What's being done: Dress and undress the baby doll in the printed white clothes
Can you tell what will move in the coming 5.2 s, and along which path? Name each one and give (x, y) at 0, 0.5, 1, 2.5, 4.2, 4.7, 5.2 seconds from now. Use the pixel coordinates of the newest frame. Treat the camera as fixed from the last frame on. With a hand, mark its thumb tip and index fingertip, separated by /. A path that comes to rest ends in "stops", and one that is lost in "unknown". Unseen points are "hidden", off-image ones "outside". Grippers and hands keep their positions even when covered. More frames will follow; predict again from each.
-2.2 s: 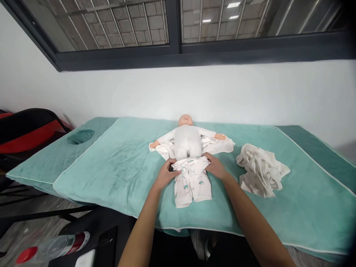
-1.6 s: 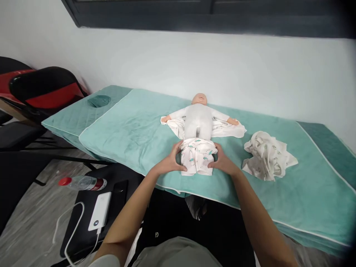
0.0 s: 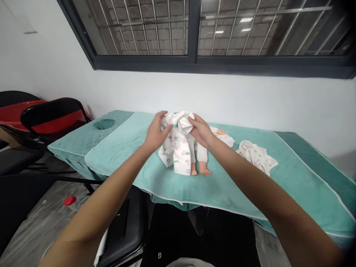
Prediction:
baby doll: (201, 154) (201, 154) (190, 129) (153, 125) stops
white baby pants with teal print: (178, 139) (170, 154) (172, 156) (176, 153) hidden hidden (143, 186)
white baby shirt with teal print: (224, 139) (224, 139) (224, 139) (195, 141) hidden hidden hidden
white baby pants with beige print: (258, 157) (258, 157) (258, 157) (258, 157) (258, 157) (261, 159) (302, 171)
left hand: (170, 127)/(167, 116) (183, 152)/(189, 145) (189, 137)/(192, 140) (174, 150)/(178, 144) unknown
right hand: (186, 120)/(187, 122) (207, 122)/(210, 124) (194, 120)/(196, 122) (201, 139)/(203, 137) (211, 157)/(209, 156) (260, 169)/(263, 163) (316, 166)/(317, 163)

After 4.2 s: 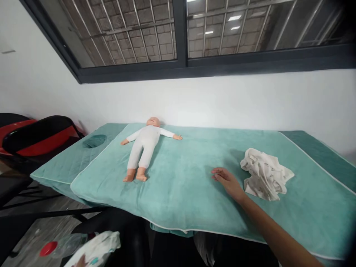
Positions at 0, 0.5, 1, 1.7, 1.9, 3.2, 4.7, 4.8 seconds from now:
white baby shirt with beige print: hidden (277, 159) (277, 159) (271, 160) (262, 160) (207, 152) (220, 173) (223, 178)
white baby pants with beige print: (267, 176) (275, 174) (331, 191) (231, 174) (227, 170) (274, 187) stops
right hand: (215, 174)/(213, 172) (275, 185)/(278, 176) (353, 185)/(353, 179) (259, 174)/(254, 166) (265, 175)/(264, 163) (205, 164)/(205, 146) (217, 148)/(213, 145) (213, 150)/(211, 145)

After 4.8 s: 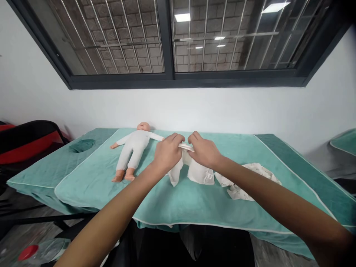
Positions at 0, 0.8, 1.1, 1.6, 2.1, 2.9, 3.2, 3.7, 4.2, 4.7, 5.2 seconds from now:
white baby shirt with beige print: (192, 166) (183, 160) (184, 157) (184, 169) (185, 165) (185, 167) (183, 163) (184, 164) (183, 159) (183, 159) (182, 162)
left hand: (176, 145)/(183, 143) (162, 139)/(171, 133) (160, 141)/(162, 138) (164, 141)/(159, 144) (169, 146)/(166, 145) (158, 147)/(157, 151) (158, 141)/(158, 141) (175, 153)/(176, 147) (164, 170)/(167, 166) (163, 174)/(163, 175) (150, 154)/(147, 151)
right hand: (190, 148)/(189, 144) (202, 139)/(198, 136) (214, 143)/(208, 140) (204, 145)/(210, 147) (197, 145)/(202, 144) (210, 143)/(211, 144) (202, 141)/(202, 140) (179, 160)/(180, 151) (192, 174)/(191, 162) (202, 172)/(198, 172) (199, 167)/(198, 169)

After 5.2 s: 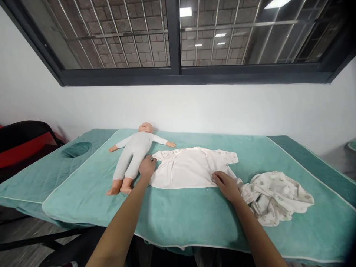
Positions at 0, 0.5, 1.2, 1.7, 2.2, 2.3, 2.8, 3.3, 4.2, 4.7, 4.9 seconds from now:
baby doll: (138, 147) (138, 147) (138, 147) (138, 147) (138, 146) (141, 145) (191, 160) (197, 166) (193, 166) (195, 163) (195, 159)
white baby shirt with beige print: (190, 168) (190, 168) (191, 168) (187, 178) (187, 178) (187, 178) (187, 178) (174, 173) (171, 174) (173, 171) (171, 170)
left hand: (155, 160)/(152, 156) (148, 162)/(150, 154) (153, 161)/(157, 158) (126, 153)/(131, 157) (128, 151)/(135, 154) (131, 151)/(138, 152) (183, 172)/(186, 167) (165, 160)/(166, 157) (163, 147)/(163, 151) (169, 149)/(170, 147) (170, 151)/(169, 148)
right hand: (215, 176)/(213, 178) (213, 177)/(213, 180) (213, 182)/(212, 186) (156, 136)/(159, 135) (144, 130)/(143, 132) (146, 128)/(144, 131) (191, 138)/(187, 137) (189, 148)/(190, 144) (174, 156)/(177, 154) (209, 154)/(212, 163) (206, 155)/(206, 163)

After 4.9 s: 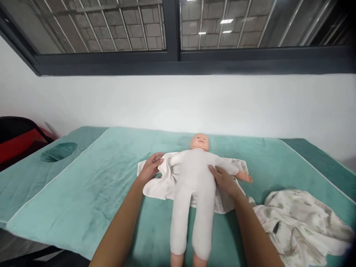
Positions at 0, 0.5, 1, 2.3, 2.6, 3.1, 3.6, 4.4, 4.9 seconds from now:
baby doll: (196, 177) (194, 195) (193, 177) (200, 178) (207, 202) (207, 202) (200, 177) (195, 174) (195, 174)
white baby shirt with beige print: (167, 178) (212, 188) (218, 183) (214, 179) (197, 173) (188, 178) (195, 164) (195, 169) (195, 169)
left hand: (164, 160)/(164, 155) (209, 168)/(207, 160) (211, 164)/(220, 154) (212, 162)/(215, 160) (198, 152)/(199, 153) (166, 165)/(165, 164) (181, 161)/(183, 160) (171, 169)/(168, 179) (174, 171)/(171, 179)
right hand: (209, 167)/(209, 176) (197, 170)/(194, 169) (194, 180)/(188, 175) (219, 177)/(211, 161) (212, 194)/(198, 173) (206, 170)/(208, 182) (209, 168)/(208, 166) (217, 190)/(217, 195) outside

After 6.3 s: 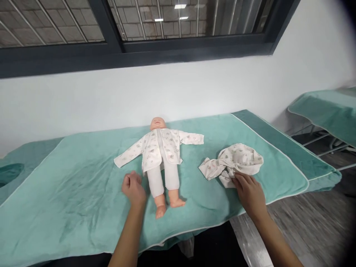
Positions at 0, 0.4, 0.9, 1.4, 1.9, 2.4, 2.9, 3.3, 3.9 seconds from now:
white baby pants with beige print: (235, 163) (194, 188) (178, 192) (159, 183) (144, 196) (145, 198) (157, 188) (151, 178) (168, 176)
left hand: (137, 173)/(137, 185) (183, 177)/(191, 179) (164, 189)/(173, 180) (123, 189)/(127, 173) (97, 208)/(76, 222) (109, 231)/(122, 191) (136, 199)/(144, 191) unknown
right hand: (234, 179)/(233, 175) (193, 210)/(189, 212) (187, 200)/(190, 175) (162, 184)/(163, 180) (139, 216)/(144, 192) (84, 199)/(109, 194) (140, 172)/(143, 175) (137, 170)/(163, 180) (147, 175)/(144, 170)

